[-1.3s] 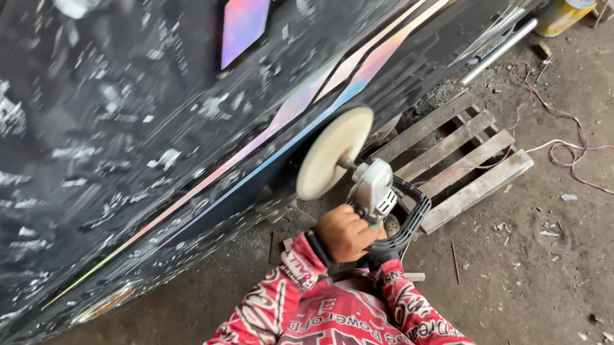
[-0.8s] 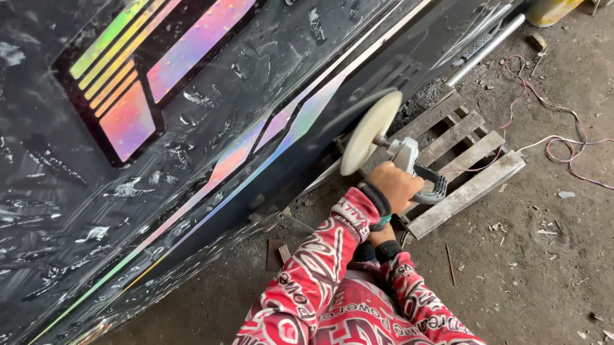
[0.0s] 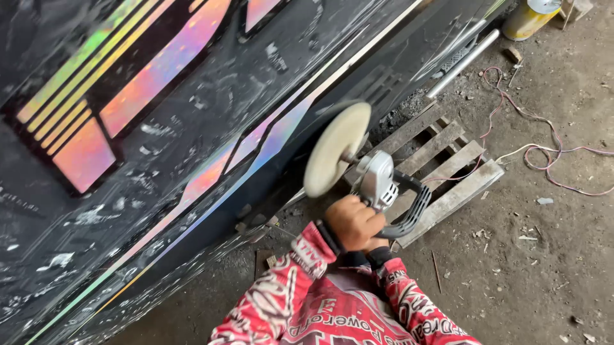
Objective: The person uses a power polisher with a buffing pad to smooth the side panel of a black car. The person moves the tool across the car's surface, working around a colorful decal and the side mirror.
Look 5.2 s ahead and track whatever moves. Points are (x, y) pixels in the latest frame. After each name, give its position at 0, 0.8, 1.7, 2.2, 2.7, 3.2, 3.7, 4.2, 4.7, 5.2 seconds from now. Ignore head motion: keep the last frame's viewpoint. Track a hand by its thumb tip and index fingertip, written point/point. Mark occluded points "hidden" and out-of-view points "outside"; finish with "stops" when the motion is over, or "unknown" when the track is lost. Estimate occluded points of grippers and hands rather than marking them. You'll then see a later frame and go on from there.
teal power polisher with buffing pad: (372, 176) (447, 133) (438, 155) (408, 181) (354, 245) (345, 263) (413, 195) (418, 192) (341, 268) (406, 188)
left hand: (388, 237)/(372, 225) (462, 187)/(453, 184) (443, 219)/(438, 212) (409, 225)/(380, 212) (362, 274)/(358, 265) (347, 298)/(349, 279) (409, 231)/(411, 229) (417, 227)/(420, 224) (348, 299)/(346, 277) (405, 227)/(408, 223)
right hand: (332, 208)/(331, 187) (392, 204)/(394, 178) (393, 218)/(386, 202) (393, 221)/(390, 203) (397, 236)/(395, 205) (420, 239)/(404, 202) (475, 208)/(474, 171) (479, 199)/(482, 160) (417, 233)/(398, 198) (472, 191)/(469, 153)

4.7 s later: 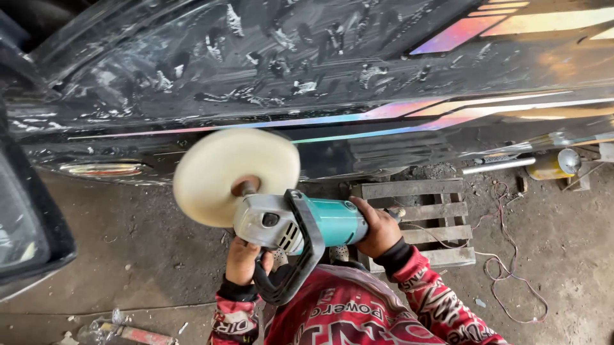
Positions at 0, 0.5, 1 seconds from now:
teal power polisher with buffing pad: (269, 219) (365, 198) (344, 193)
left hand: (256, 244)/(267, 231) (343, 220)/(347, 223) (319, 215)/(328, 215)
right hand: (348, 236)/(354, 197) (412, 239)/(430, 206) (398, 233)/(415, 197)

